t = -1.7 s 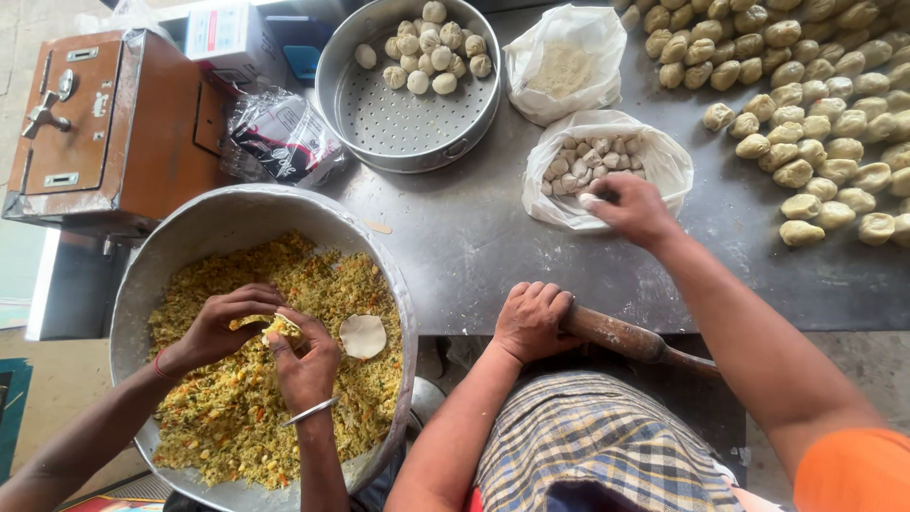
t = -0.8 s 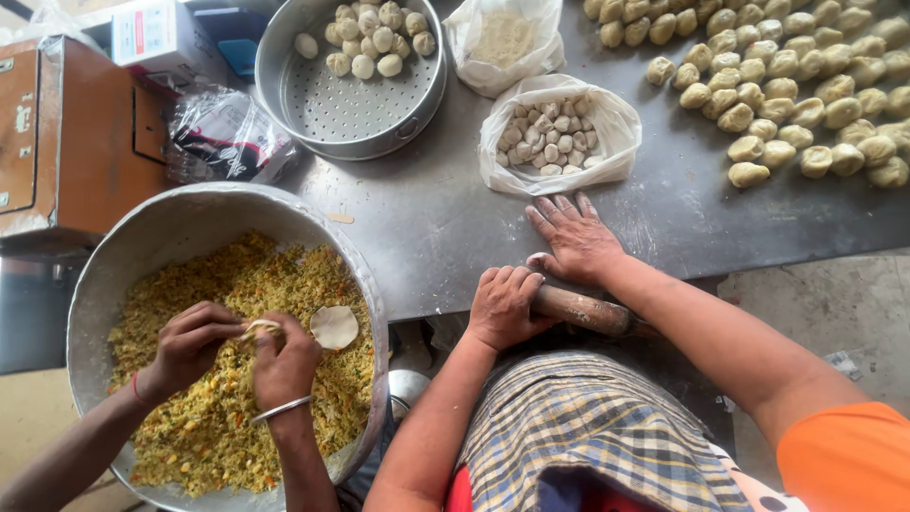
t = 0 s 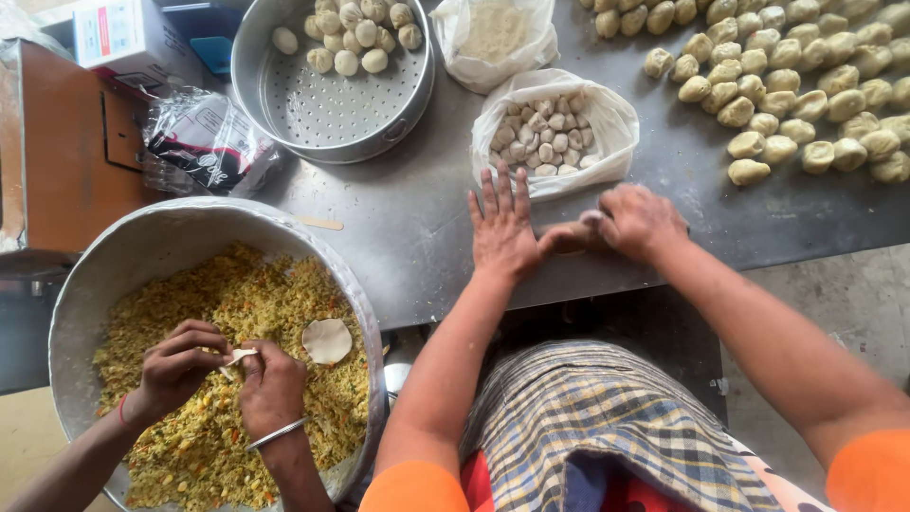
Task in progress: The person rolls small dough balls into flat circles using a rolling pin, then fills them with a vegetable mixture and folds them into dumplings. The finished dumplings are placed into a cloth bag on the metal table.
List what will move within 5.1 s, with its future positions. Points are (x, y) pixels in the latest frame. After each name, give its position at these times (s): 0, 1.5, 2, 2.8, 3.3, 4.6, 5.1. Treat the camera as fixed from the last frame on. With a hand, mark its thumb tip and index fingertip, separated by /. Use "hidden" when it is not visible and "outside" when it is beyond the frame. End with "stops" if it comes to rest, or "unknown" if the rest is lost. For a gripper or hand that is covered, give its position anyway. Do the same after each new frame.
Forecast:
wooden rolling pin: (586, 235) (580, 309) (584, 269) (582, 306) (572, 310) (585, 294) (550, 301)
small piece of white dough: hidden (566, 264) (570, 252) (566, 259) (570, 275) (571, 250) (461, 291)
left hand: (571, 238)/(519, 173) (549, 322)/(536, 284) (565, 287)/(544, 239) (554, 320)/(540, 281) (541, 323)/(528, 286) (555, 312)/(542, 273) (546, 309)/(541, 271)
right hand: (590, 224)/(606, 214) (572, 253)/(576, 245) (604, 271)/(616, 257) (572, 256)/(577, 232) (579, 266)/(581, 259) (579, 236)/(581, 219) (481, 294)/(480, 284)

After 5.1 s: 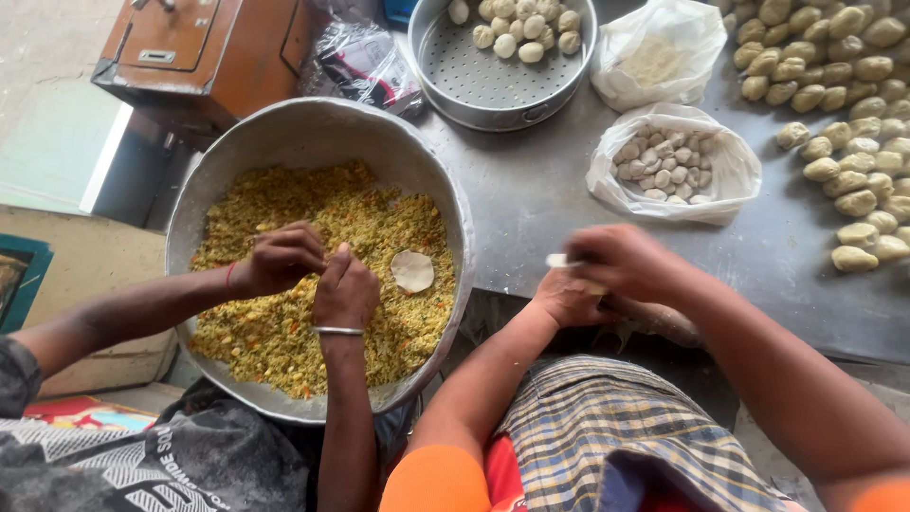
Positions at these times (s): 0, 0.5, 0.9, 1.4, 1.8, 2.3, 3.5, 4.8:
wooden rolling pin: (628, 310) (659, 302) (665, 309) (654, 311) (653, 325) (652, 326) (659, 309) (677, 281)
small piece of white dough: (560, 260) (337, 302) stops
small piece of white dough: hidden hidden hidden (670, 276) (663, 280) (663, 280) (655, 298) (664, 266)
left hand: (621, 317)/(629, 279) (495, 293)/(490, 271) (630, 312)/(620, 272) (626, 314)/(619, 273) (626, 325)/(620, 282) (619, 326)/(615, 288) (630, 323)/(625, 285) (663, 275)/(639, 207)
right hand: (576, 271)/(577, 262) (582, 185)/(578, 177) (670, 186)/(675, 174) (669, 279)/(662, 264) (656, 265)/(661, 249) (652, 239)/(646, 216) (654, 312)/(656, 291) (689, 282)/(715, 281)

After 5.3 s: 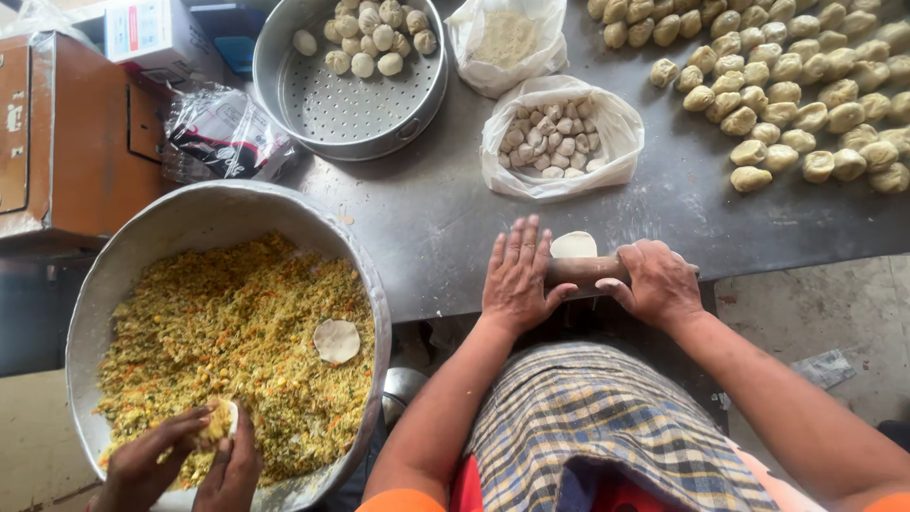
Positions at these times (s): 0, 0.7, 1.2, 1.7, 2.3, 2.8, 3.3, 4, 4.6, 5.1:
wooden rolling pin: (589, 272) (585, 304) (582, 302) (587, 231) (591, 292) (584, 297) (583, 299) (578, 256) (578, 298) (579, 311)
left hand: (573, 288)/(543, 231) (554, 314)/(541, 280) (548, 312)/(538, 279) (567, 227)/(526, 174) (557, 312)/(547, 276) (553, 313)/(541, 279) (551, 313)/(539, 279) (558, 245)/(516, 195) (548, 313)/(535, 275) (544, 319)/(533, 283)
right hand: (603, 278)/(624, 261) (576, 251)/(579, 242) (609, 275)/(612, 270) (599, 214)/(613, 213) (579, 235)/(580, 222) (592, 228)/(589, 223) (594, 250)/(582, 241) (582, 241)/(602, 235) (593, 271)/(599, 260) (573, 245)/(575, 234)

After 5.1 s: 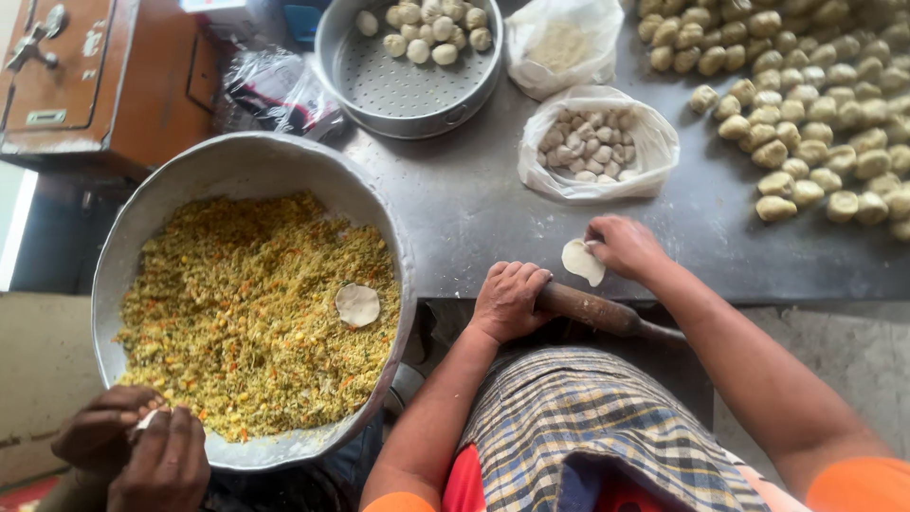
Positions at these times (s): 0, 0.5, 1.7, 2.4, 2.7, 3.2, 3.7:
wooden rolling pin: (589, 310) (587, 305) (587, 301) (585, 303) (587, 305) (588, 301) (611, 253)
small piece of white dough: (582, 260) (561, 253) (311, 259) stops
small piece of white dough: hidden hidden (636, 179) (597, 265) (601, 246) stops
left hand: (553, 314)/(548, 277) (557, 309)/(547, 273) (561, 305)/(548, 266) (562, 307)/(547, 268) (561, 312)/(547, 275) (558, 311)/(541, 283) (599, 253)/(583, 190)
right hand: (591, 249)/(593, 240) (564, 254)/(561, 246) (634, 189)/(636, 172) (601, 278)/(594, 270) (583, 250)/(585, 230) (584, 245)/(566, 218) (622, 261)/(643, 254)

